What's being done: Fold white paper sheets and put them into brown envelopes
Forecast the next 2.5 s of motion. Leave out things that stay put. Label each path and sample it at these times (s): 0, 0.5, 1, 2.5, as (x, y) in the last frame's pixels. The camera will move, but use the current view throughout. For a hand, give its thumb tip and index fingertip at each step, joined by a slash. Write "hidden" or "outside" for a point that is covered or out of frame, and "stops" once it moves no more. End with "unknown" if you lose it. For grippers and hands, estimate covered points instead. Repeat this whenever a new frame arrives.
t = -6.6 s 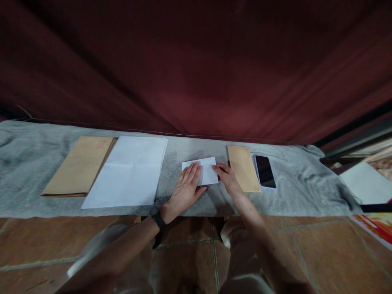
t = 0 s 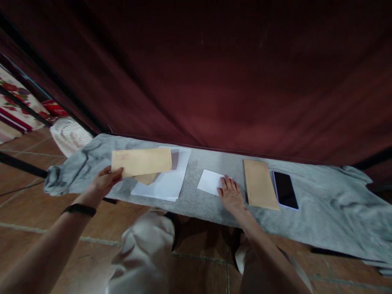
brown envelope: (141, 162) (179, 168) stops
left hand: (128, 170)/(123, 170) (164, 167)/(159, 164) (223, 194)/(224, 178) (191, 191)/(194, 167)
right hand: (220, 189)/(222, 179) (220, 189)/(222, 179) (212, 194)/(211, 182) (202, 184)/(197, 181)

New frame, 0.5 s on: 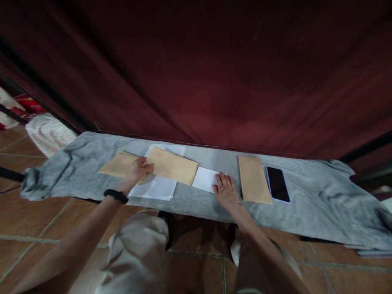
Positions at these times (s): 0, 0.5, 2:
left hand: (156, 166)/(151, 163) (218, 191)/(218, 176) (185, 189)/(188, 165)
right hand: (215, 186)/(217, 176) (207, 192)/(206, 179) (197, 182)/(192, 179)

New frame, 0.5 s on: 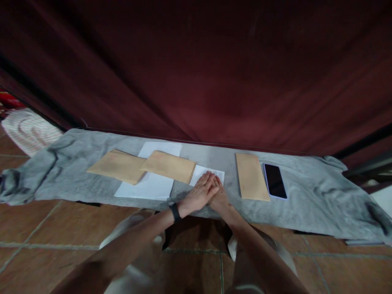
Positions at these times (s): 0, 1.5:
left hand: (216, 190)/(216, 174) (183, 188)/(185, 163)
right hand: (204, 190)/(203, 177) (194, 181)/(189, 178)

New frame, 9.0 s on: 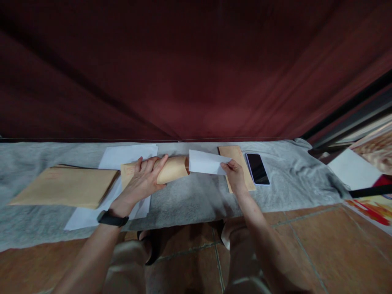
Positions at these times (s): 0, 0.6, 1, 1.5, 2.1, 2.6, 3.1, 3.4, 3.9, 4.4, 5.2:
folded white paper: (209, 163) (204, 169) (203, 168) (201, 170) (201, 174) hidden hidden hidden hidden hidden hidden
brown envelope: (156, 171) (155, 170) (158, 170) (161, 172) (170, 173) (173, 174) (174, 173) (174, 173) (183, 161) (182, 151) (187, 157)
left hand: (164, 182)/(166, 156) (164, 179)/(168, 157) (167, 181)/(171, 157) (169, 183)/(174, 158) (177, 186)/(182, 161) (179, 186)/(184, 162) (179, 186)/(184, 162) (179, 186)/(184, 162) (178, 178)/(181, 158) (183, 164)/(182, 158) (185, 171)/(183, 165)
right hand: (222, 165)/(222, 168) (219, 170)/(219, 173) (215, 169)/(215, 173) (212, 166)/(213, 171) (202, 172)/(201, 176) (202, 174)/(200, 176) (204, 174)/(203, 173) (204, 174)/(206, 171) (204, 174)/(205, 169) (198, 175)/(201, 169) (199, 177)/(199, 172)

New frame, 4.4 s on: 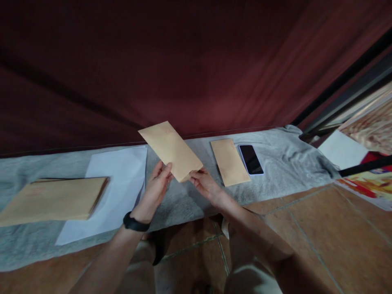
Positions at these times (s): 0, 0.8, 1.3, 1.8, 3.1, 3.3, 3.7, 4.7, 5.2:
brown envelope: (171, 151) (176, 157) (181, 162) stops
left hand: (172, 164)/(172, 158) (176, 171)/(174, 165) (177, 177)/(176, 168) (177, 187)/(175, 169) (182, 177)/(184, 167) (187, 171)/(187, 160) (185, 156)/(185, 147) (191, 176)/(196, 164) (190, 194)/(198, 185)
right hand: (190, 173)/(193, 167) (191, 175)/(191, 170) (195, 181)/(197, 175) (197, 184)/(197, 172) (188, 184)/(185, 173) (186, 189)/(184, 177) (185, 192)/(182, 176) (194, 189)/(186, 188) (197, 178)/(192, 180)

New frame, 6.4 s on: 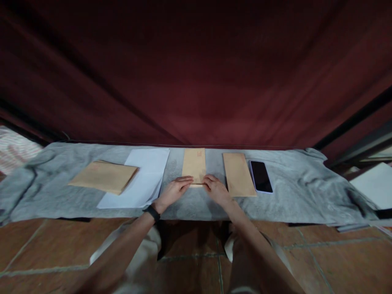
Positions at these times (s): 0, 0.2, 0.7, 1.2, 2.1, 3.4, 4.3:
brown envelope: (194, 167) (194, 168) (194, 168) (194, 168) (194, 168) (195, 159) (196, 173)
left hand: (190, 186)/(195, 183) (189, 185)/(194, 183) (188, 196)/(195, 188) (188, 196)/(191, 188) (185, 193)/(188, 188) (194, 177)/(193, 170) (191, 191)/(188, 188)
right hand: (204, 185)/(201, 185) (204, 184)/(202, 185) (190, 197)/(190, 185) (193, 202)/(197, 185) (192, 202)/(192, 185) (202, 184)/(199, 173) (201, 187)/(197, 190)

